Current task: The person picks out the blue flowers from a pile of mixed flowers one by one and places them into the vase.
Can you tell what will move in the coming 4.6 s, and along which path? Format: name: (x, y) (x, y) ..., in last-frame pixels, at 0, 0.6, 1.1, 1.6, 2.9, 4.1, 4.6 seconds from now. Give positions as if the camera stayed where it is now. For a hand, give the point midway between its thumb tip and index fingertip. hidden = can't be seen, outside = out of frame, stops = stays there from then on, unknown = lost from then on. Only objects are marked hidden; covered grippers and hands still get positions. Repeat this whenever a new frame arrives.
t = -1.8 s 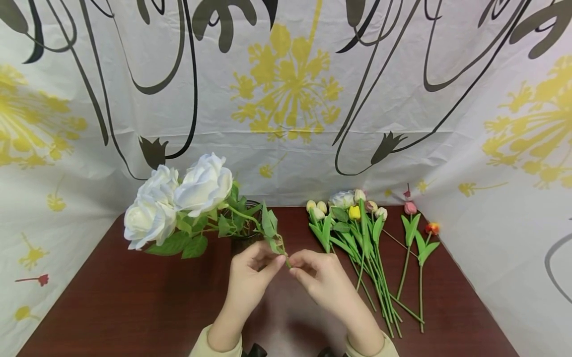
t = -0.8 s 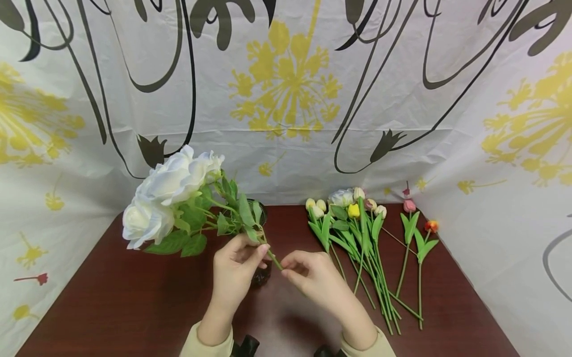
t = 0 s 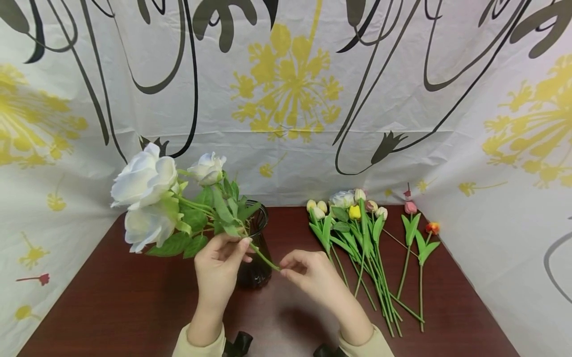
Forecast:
pale blue rose: (202, 208) (174, 211) (163, 209) (157, 211) (120, 225) (104, 232) (97, 234)
left hand: (252, 239) (231, 235) (222, 233) (219, 231) (193, 230) (174, 231) (169, 230)
right hand: (286, 271) (281, 252) (273, 251) (266, 255) (265, 259) stops

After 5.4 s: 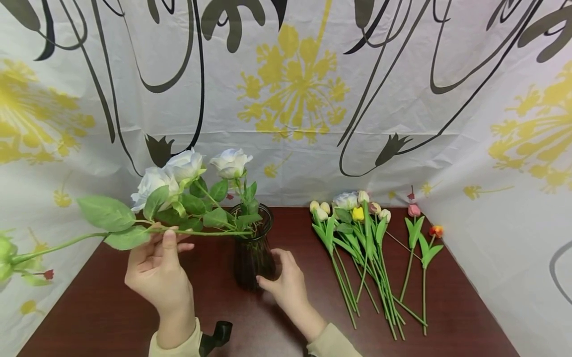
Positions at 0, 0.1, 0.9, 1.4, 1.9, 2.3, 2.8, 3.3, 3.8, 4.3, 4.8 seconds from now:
pale blue rose: (104, 234) (108, 233) (143, 227) (171, 224) (174, 224) (175, 226) (177, 226) (189, 227) (205, 233) (202, 234) (200, 238)
left hand: (174, 229) (177, 228) (205, 227) (225, 227) (228, 235) (225, 227) (228, 228) (236, 232) (243, 233) (242, 234) (236, 231)

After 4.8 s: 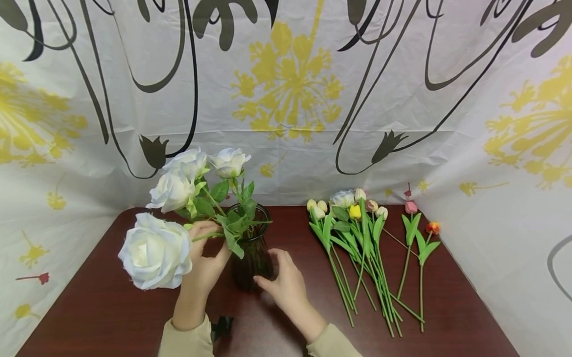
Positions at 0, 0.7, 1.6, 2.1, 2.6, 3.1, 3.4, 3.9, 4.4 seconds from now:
left hand: (232, 232) (228, 238) (247, 251) stops
right hand: (266, 264) (279, 257) (339, 234) (367, 248) (369, 262) (367, 263) (367, 266) (369, 266) (381, 261)

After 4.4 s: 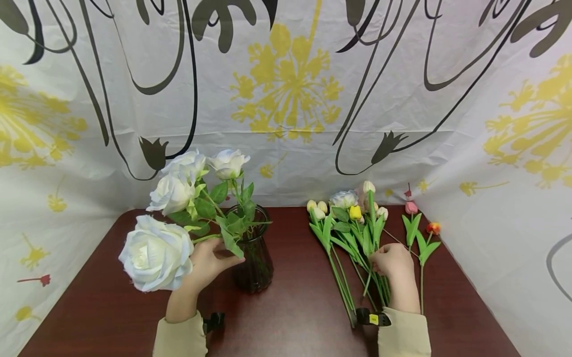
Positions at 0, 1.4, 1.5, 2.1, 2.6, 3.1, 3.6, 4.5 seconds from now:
cream tulip: (374, 235) (400, 246) stops
right hand: (381, 261) (401, 267) (395, 264) (379, 268) (379, 271) (379, 271) (378, 270) (379, 264)

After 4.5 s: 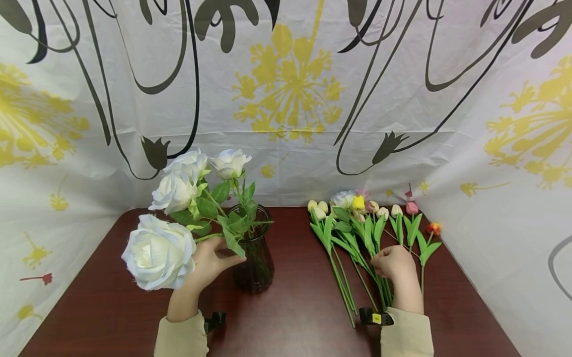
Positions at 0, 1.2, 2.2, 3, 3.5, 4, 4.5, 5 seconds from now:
yellow tulip: (372, 249) (348, 250) (341, 256) stops
right hand: (380, 264) (360, 264) (353, 269) (366, 264) (383, 260) (382, 261) (381, 266) (381, 272)

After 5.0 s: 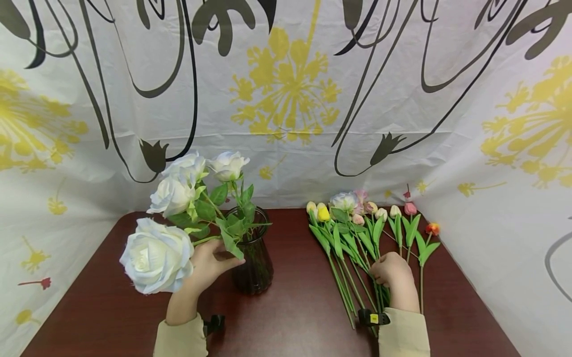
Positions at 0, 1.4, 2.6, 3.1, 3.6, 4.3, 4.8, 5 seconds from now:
pale blue rose: (360, 242) (361, 242) (367, 231) (364, 224) (360, 218) (356, 213) stops
right hand: (380, 273) (375, 268) (378, 255) (375, 250) (370, 245) (366, 243) stops

